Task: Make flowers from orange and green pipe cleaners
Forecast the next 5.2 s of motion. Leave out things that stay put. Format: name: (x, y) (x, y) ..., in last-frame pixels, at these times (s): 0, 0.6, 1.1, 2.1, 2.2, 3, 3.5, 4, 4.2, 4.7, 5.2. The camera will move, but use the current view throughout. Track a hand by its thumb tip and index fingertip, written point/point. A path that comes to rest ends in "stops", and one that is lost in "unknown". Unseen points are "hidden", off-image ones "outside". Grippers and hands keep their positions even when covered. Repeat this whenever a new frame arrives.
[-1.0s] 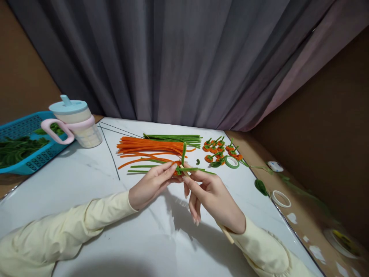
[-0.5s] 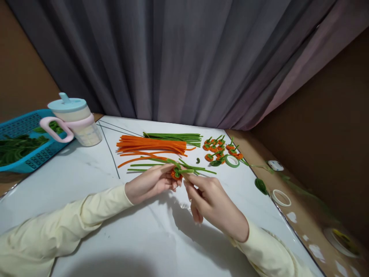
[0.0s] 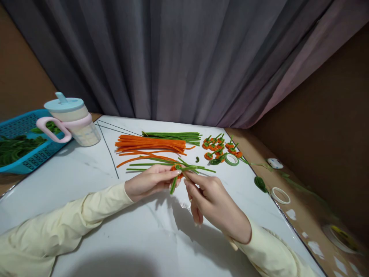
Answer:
orange and green pipe cleaner flower: (177, 172) (178, 172) (177, 171) (176, 169) (178, 171) (180, 188) (181, 189) (182, 191) (182, 192) stops
thin wooden stick: (186, 176) (187, 176) (187, 178) (187, 184) (192, 182) (202, 179) stops
left hand: (180, 171)/(177, 183) (180, 170)/(182, 178) (180, 172)/(188, 168) (178, 169)/(181, 166) (178, 169)/(180, 166) (181, 184)/(182, 185) (181, 186)/(183, 187) (181, 187)/(183, 188) (183, 188)/(183, 190) (184, 190)/(184, 190) (185, 194)/(183, 192)
right hand: (186, 183)/(191, 196) (184, 180)/(185, 192) (183, 182)/(189, 196) (186, 188)/(178, 177) (192, 185)/(185, 178) (192, 190)/(183, 186) (191, 192)/(183, 185) (194, 190)/(188, 187) (193, 196)/(184, 193) (193, 190)/(189, 191) (191, 192)/(189, 196)

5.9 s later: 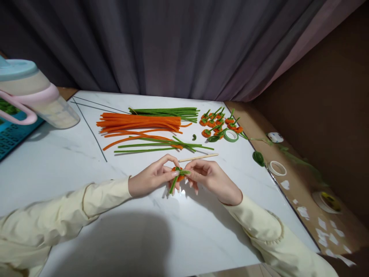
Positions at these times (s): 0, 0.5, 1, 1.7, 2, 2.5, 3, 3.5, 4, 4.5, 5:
left hand: (180, 172)/(176, 169) (181, 169)/(179, 167) (182, 166)/(173, 166) (184, 165)/(184, 167) (182, 164)/(182, 164) (181, 170)/(183, 167) (183, 176)/(182, 172) (183, 173)/(180, 169) (185, 173)/(180, 172) (184, 172)/(177, 177) (184, 174)/(182, 166)

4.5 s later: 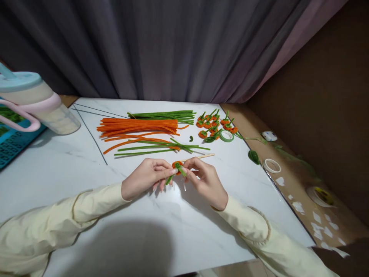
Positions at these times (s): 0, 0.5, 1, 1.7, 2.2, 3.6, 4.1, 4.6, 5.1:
orange and green pipe cleaner flower: (178, 168) (177, 173) (176, 174) (177, 175) (179, 184) (179, 170) (181, 170) (183, 165) (183, 174)
left hand: (180, 171)/(175, 177) (181, 173)/(179, 166) (179, 175)/(177, 172) (181, 167)/(176, 168) (183, 174)/(180, 178) (175, 158)/(181, 157) (177, 161)/(180, 160) (184, 172)/(173, 178) (183, 172)/(174, 180)
right hand: (182, 168)/(184, 172) (180, 169)/(184, 172) (181, 172)/(182, 173) (188, 176)/(179, 177) (185, 193)/(181, 193) (190, 165)/(188, 174) (192, 172)/(187, 176) (189, 169)/(187, 177) (187, 168)/(187, 177)

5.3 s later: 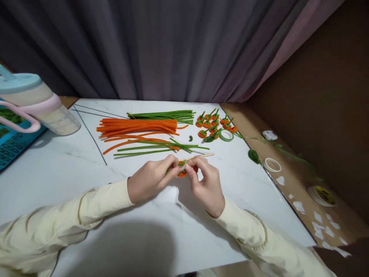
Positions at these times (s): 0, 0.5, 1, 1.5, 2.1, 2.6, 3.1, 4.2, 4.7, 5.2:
orange and green pipe cleaner flower: (182, 169) (182, 168) (181, 169) (183, 172) (182, 161) (182, 163) (181, 165) (179, 160) (179, 164) (177, 169)
left hand: (180, 169)/(176, 172) (181, 170)/(185, 163) (178, 172)/(179, 169) (179, 176)/(178, 172) (181, 155)/(181, 154) (184, 163)/(181, 155) (182, 165)/(180, 158) (184, 165)/(183, 164) (184, 171)/(186, 165) (177, 171)/(184, 166)
right hand: (188, 165)/(187, 174) (189, 162)/(186, 169) (186, 163)/(187, 173) (192, 171)/(190, 179) (195, 162)/(190, 158) (192, 170)/(181, 167) (191, 179)/(186, 175) (204, 159)/(194, 154) (190, 161)/(186, 166) (187, 166)/(184, 167)

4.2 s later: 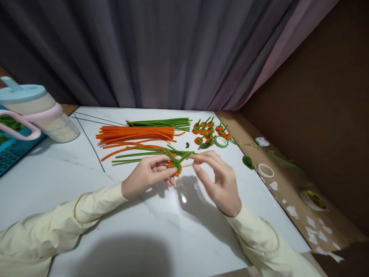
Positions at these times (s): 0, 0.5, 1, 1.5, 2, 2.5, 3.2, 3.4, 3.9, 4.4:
orange and green pipe cleaner flower: (175, 166) (175, 170) (173, 175) (172, 174) (173, 178) (172, 179) (171, 178) (173, 178) (171, 185) (171, 177)
left hand: (180, 171)/(179, 170) (179, 177)/(182, 171) (173, 177)/(180, 172) (174, 177)/(178, 176) (171, 180)/(177, 182) (171, 182)/(174, 183) (171, 183)/(177, 180) (175, 185)/(178, 181) (170, 182)/(178, 183) (171, 181)/(182, 172)
right hand: (199, 165)/(189, 161) (185, 167)/(182, 172) (183, 173)/(180, 173) (187, 172)/(179, 175) (186, 179)/(181, 181) (183, 178)/(179, 178) (178, 178)/(177, 180) (181, 178)/(178, 183) (185, 182)/(171, 187) (182, 177)/(186, 183)

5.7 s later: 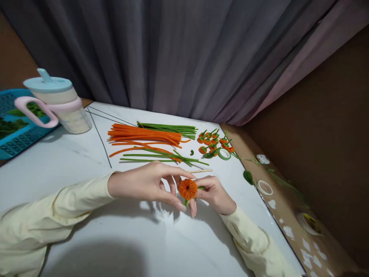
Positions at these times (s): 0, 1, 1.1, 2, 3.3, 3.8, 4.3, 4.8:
orange and green pipe cleaner flower: (188, 189) (180, 184) (179, 185) (182, 189) (178, 186) (177, 186) (176, 177) (167, 141)
thin wooden stick: (196, 172) (196, 172) (196, 172) (196, 172) (206, 182) (204, 179) (205, 167) (200, 163)
left hand: (181, 206)/(196, 180) (184, 178)/(183, 178) (184, 179)/(182, 180) (182, 194)/(181, 184) (177, 191)/(181, 186) (177, 190)/(181, 184) (177, 182)/(177, 175) (168, 145)/(165, 138)
right hand: (193, 192)/(188, 202) (184, 187)/(187, 192) (184, 187)/(187, 191) (198, 192)/(187, 192) (189, 203)/(192, 207) (191, 194)/(187, 196) (209, 177)/(204, 170) (189, 155)/(177, 139)

